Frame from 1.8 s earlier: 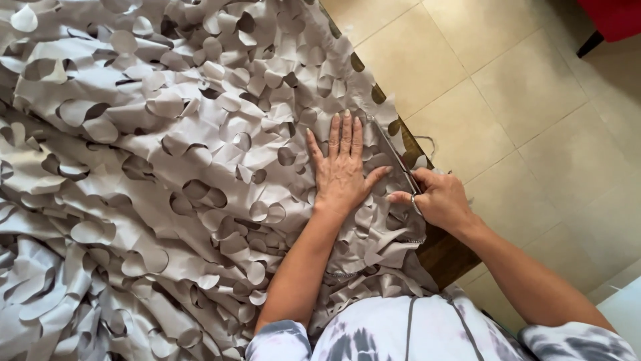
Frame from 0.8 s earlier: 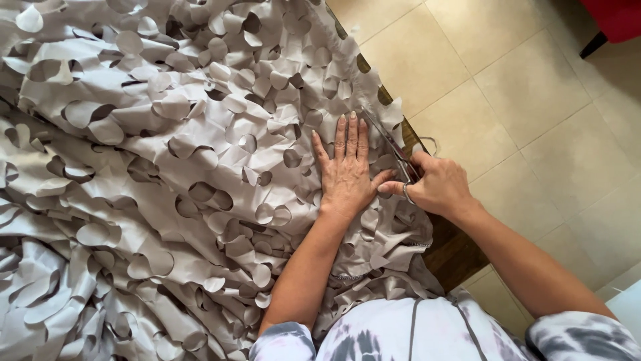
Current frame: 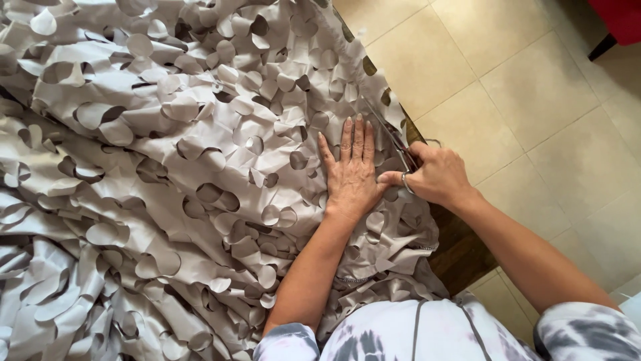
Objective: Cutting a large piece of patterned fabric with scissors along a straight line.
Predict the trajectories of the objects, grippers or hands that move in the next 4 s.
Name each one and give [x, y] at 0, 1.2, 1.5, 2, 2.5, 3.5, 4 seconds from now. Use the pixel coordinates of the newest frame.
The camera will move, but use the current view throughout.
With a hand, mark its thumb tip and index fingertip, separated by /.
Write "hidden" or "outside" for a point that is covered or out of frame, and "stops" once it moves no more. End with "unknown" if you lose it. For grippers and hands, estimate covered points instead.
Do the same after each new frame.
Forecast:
metal scissors: [398, 144] [391, 123] [391, 121] [385, 111] [389, 110] [462, 233] [433, 179]
grey fabric with circular cutouts: [200, 178] [198, 179] [198, 180] [198, 179] [197, 179] [197, 249] [161, 224]
left hand: [397, 178]/[370, 123] [402, 176]/[369, 123] [401, 177]/[369, 123] [402, 177]/[369, 124] [403, 177]/[369, 123] [440, 265]/[434, 231] [259, 67]/[272, 43]
right hand: [388, 175]/[410, 162] [375, 153]/[408, 145] [380, 154]/[407, 146] [378, 143]/[401, 133] [377, 140]/[402, 131] [460, 261]/[471, 252] [414, 213]/[431, 197]

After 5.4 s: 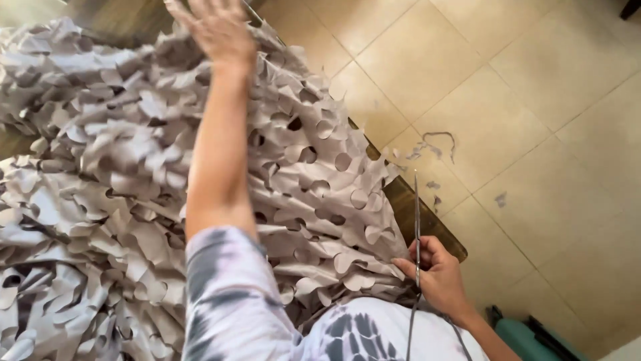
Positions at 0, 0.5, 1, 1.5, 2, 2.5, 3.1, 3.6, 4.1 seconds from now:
metal scissors: [418, 233] [421, 233] [425, 257] [397, 239] [397, 233] [387, 219] [387, 217] [385, 199] [378, 183]
grey fabric with circular cutouts: [175, 196] [182, 222] [187, 229] [184, 232] [187, 239] [182, 242] [183, 241] [182, 240] [176, 234]
left hand: [235, 26]/outside [339, 203]/[305, 154] [373, 263]/[386, 249] [365, 265]/[383, 250] [364, 262]/[383, 247] [363, 261]/[382, 251] [360, 267]/[381, 252] [361, 265]/[382, 254] [356, 277]/[382, 259]
right hand: [396, 262]/[411, 257] [414, 260]/[418, 252] [421, 285]/[425, 276] [387, 257]/[394, 256] [388, 258]/[396, 257] [378, 236]/[393, 247] [375, 232]/[390, 240] [379, 218]/[392, 228] [372, 198]/[383, 208]

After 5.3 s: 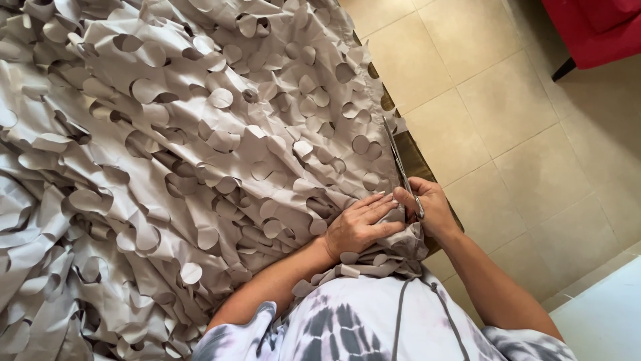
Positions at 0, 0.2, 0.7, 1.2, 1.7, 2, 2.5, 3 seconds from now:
metal scissors: [403, 172] [403, 170] [395, 149] [391, 138] [390, 137] [387, 130] [385, 123] [381, 111]
grey fabric with circular cutouts: [186, 167] [185, 166] [180, 159] [179, 155] [177, 151] [171, 146] [169, 141] [169, 137]
right hand: [395, 189]/[402, 198] [394, 189]/[403, 198] [387, 164]/[396, 176] [383, 150]/[392, 166] [379, 152]/[390, 165] [375, 141]/[385, 156] [372, 139]/[387, 151] [367, 123]/[381, 137]

